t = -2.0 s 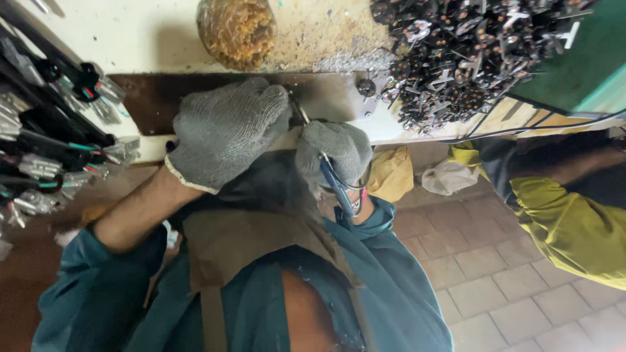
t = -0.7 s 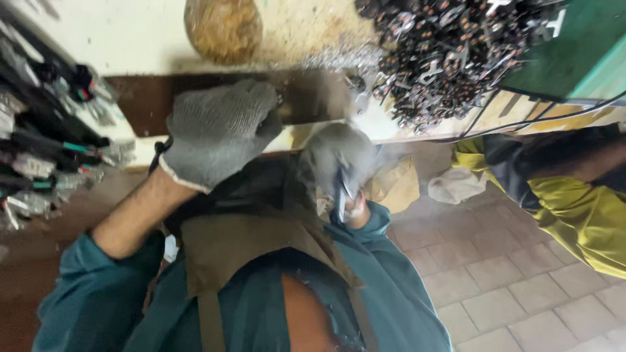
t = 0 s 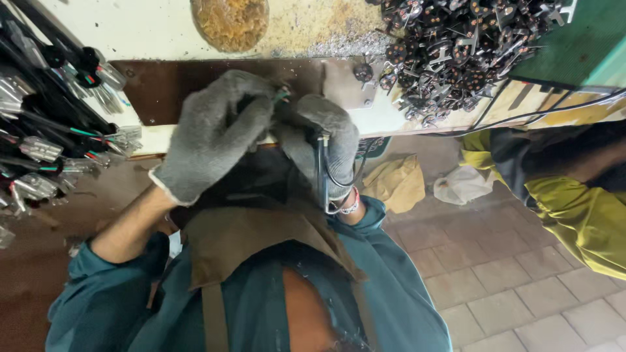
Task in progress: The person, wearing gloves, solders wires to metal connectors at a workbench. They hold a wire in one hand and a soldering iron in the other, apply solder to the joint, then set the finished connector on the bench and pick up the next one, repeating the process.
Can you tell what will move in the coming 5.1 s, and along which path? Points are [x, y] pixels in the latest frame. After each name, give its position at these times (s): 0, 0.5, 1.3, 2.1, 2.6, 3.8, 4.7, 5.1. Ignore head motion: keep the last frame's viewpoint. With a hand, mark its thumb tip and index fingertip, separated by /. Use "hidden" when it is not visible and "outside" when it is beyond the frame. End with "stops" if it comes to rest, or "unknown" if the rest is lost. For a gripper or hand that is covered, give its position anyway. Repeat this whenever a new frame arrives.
blue-handled soldering iron: [323, 156] [344, 139] [350, 132] [353, 130] [321, 134] [326, 130] [319, 163] [320, 162]
black cable with red and green wires: [274, 102] [276, 111] [285, 107] [194, 2] [283, 125] [283, 94] stops
round black connector with metal tab: [284, 92] [280, 79] [287, 78] hidden hidden hidden [288, 85] [289, 89]
left hand: [267, 106]/[269, 94] [271, 122]/[269, 106] [281, 117]/[275, 105] [175, 24]/[170, 20] [280, 125]/[275, 117] [277, 107]/[270, 95] stops
right hand: [289, 125]/[304, 106] [290, 127]/[319, 106] [302, 118]/[327, 96] [320, 115]/[360, 98] [288, 120]/[305, 105] [284, 117]/[313, 97] [301, 160]/[304, 150] [303, 160]/[309, 142]

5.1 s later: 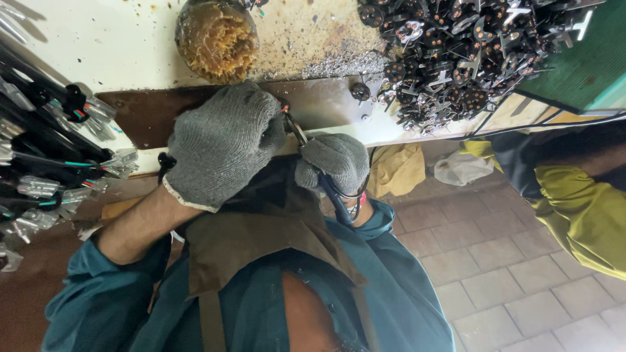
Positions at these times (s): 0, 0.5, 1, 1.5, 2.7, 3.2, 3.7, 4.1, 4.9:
blue-handled soldering iron: [317, 170] [315, 174] [319, 168] [310, 173] [319, 169] [352, 216] [342, 153] [333, 140] [306, 151]
black cable with red and green wires: [281, 110] [280, 110] [281, 108] [281, 108] [282, 108] [256, 107] [261, 99] stops
round black connector with metal tab: [284, 105] [280, 104] [284, 103] hidden [287, 102] [261, 103] [268, 95] stops
round black connector with metal tab: [360, 92] [360, 92] [360, 92] [360, 92] [360, 92] [360, 92] [326, 99] [313, 111] [326, 95]
left hand: [275, 120]/[267, 112] [278, 134]/[271, 119] [283, 117]/[270, 111] [283, 130]/[274, 109] [283, 114]/[271, 112] [258, 113]/[252, 107] [264, 108]/[254, 105] stops
right hand: [300, 167]/[306, 151] [296, 173]/[301, 154] [300, 159]/[308, 148] [298, 155]/[296, 161] [299, 156]/[300, 144] [310, 176]/[326, 164] [329, 119]/[335, 115] [304, 114]/[332, 109] [301, 132]/[307, 124]

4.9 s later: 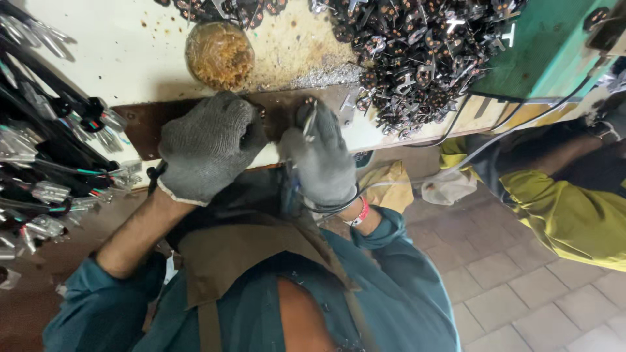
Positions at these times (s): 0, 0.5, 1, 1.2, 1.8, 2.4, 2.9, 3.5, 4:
blue-handled soldering iron: [296, 158] [344, 169] [306, 155] [307, 154] [341, 150] [334, 155] [414, 163] [322, 158] [327, 159]
black cable with red and green wires: [255, 117] [264, 123] [268, 126] [268, 125] hidden hidden hidden hidden hidden
black cable with red and green wires: hidden hidden hidden hidden hidden hidden [312, 155] [283, 148] [266, 142]
left hand: [256, 122]/[245, 120] [265, 128]/[255, 126] [270, 130]/[261, 124] [270, 131]/[264, 118] unknown
right hand: [291, 143]/[296, 134] [319, 146]/[326, 136] [292, 151]/[288, 147] [284, 142]/[283, 135] [323, 133]/[330, 127] [316, 144]/[322, 132] [379, 138]/[392, 135] [324, 129]/[322, 137] [285, 153]/[310, 135]

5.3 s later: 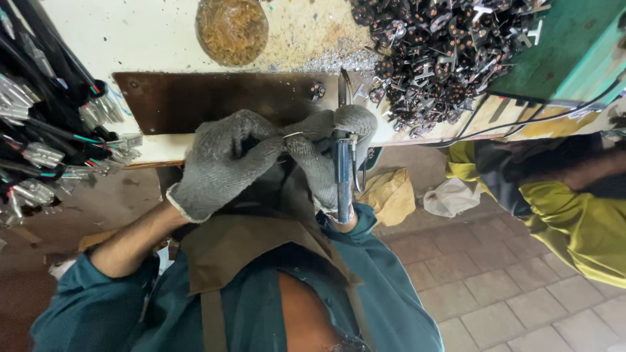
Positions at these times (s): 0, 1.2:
blue-handled soldering iron: [344, 147] [344, 162]
round black connector with metal tab: [318, 90] [282, 93]
black cable with red and green wires: [282, 137] [271, 90]
left hand: [277, 147]/[271, 141] [269, 116]/[264, 103]
right hand: [292, 135]/[331, 115] [310, 141]/[331, 118]

